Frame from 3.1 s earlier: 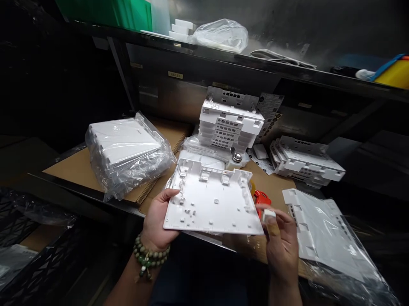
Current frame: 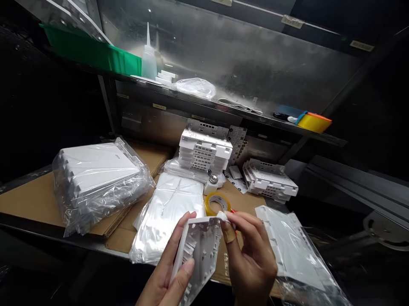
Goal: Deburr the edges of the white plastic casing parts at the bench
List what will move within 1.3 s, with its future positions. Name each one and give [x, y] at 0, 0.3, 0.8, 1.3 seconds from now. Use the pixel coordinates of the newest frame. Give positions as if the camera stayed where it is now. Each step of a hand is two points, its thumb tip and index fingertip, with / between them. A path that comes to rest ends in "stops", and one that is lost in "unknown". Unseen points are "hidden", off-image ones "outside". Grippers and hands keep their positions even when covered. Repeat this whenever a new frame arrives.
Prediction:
white plastic casing: hidden [188, 257] [148, 253] [178, 256]
small white pad: [222, 216] [226, 199] [217, 205] [229, 206]
right hand: [227, 225]/[226, 216] [228, 206]/[227, 199] [221, 208]/[217, 206] [219, 251]/[202, 240]

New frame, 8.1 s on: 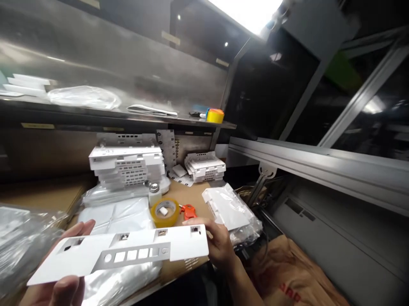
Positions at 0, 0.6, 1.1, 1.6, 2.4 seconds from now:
white plastic casing: [125, 251] [128, 275] [134, 268] [145, 262] [162, 256]
right hand: [197, 234]/[188, 222] [189, 246]/[185, 233] [188, 245]/[187, 231] [193, 243]/[190, 233] [193, 240]/[198, 222]

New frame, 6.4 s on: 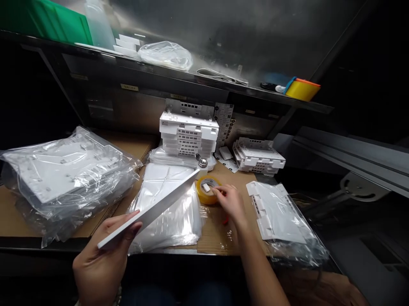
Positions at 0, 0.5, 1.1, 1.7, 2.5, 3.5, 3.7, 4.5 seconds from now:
white plastic casing: [173, 223] [162, 213] [160, 213] [165, 213] [164, 214] [155, 209] [154, 206] [173, 206]
small white pad: [206, 187] [205, 162] [202, 161] [175, 203] [163, 214] [207, 170] [190, 185] [163, 254]
right hand: [215, 190]/[213, 191] [209, 165]/[207, 163] [205, 161]/[202, 162] [176, 205]/[170, 206] [172, 211]/[164, 212] [208, 170]/[206, 171] [192, 184]/[189, 185] [173, 259]/[164, 251]

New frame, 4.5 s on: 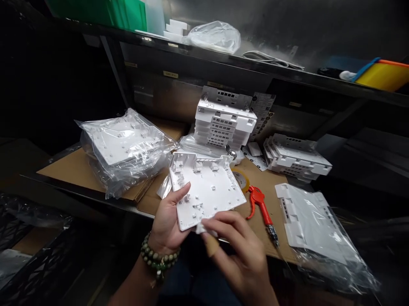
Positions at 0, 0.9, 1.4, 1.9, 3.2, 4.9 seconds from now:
white plastic casing: [206, 189] [182, 195] [179, 206] hidden [196, 203] [273, 233]
small white pad: [201, 228] [250, 204] [258, 195] [254, 181] [247, 183] [240, 184]
clear plastic bag: [167, 183] [167, 183] [167, 183] [167, 183] [167, 183] [197, 189]
left hand: [192, 185]/[197, 178] [150, 182]/[158, 179] [155, 197]/[157, 192] unknown
right hand: [210, 235]/[204, 225] [258, 209]/[254, 202] [263, 200]/[257, 194] [264, 187]/[259, 179] [248, 180]/[249, 182] [321, 253]/[302, 239]

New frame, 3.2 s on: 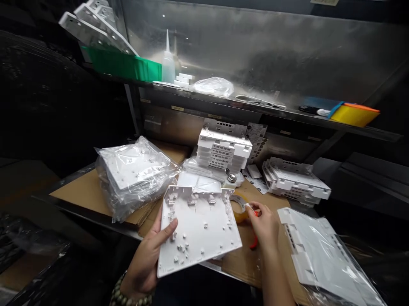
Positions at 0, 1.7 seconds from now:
white plastic casing: [198, 228] [279, 265]
clear plastic bag: [198, 180] [203, 213]
left hand: [181, 220]/[168, 202] [200, 218]/[193, 214]
right hand: [248, 204]/[250, 205] [331, 290]/[310, 273]

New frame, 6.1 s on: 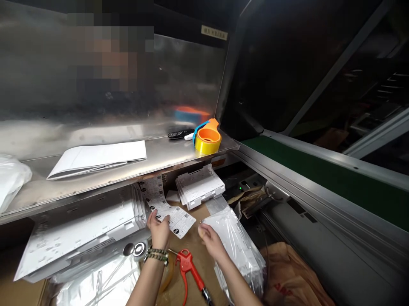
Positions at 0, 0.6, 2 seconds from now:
printed label sheet: [176, 219] [178, 220] [205, 225]
left hand: [166, 209]/[157, 206] [178, 218]/[167, 204] [216, 220]/[214, 221]
right hand: [201, 228]/[198, 228] [200, 220]/[202, 215] [220, 221]/[217, 223]

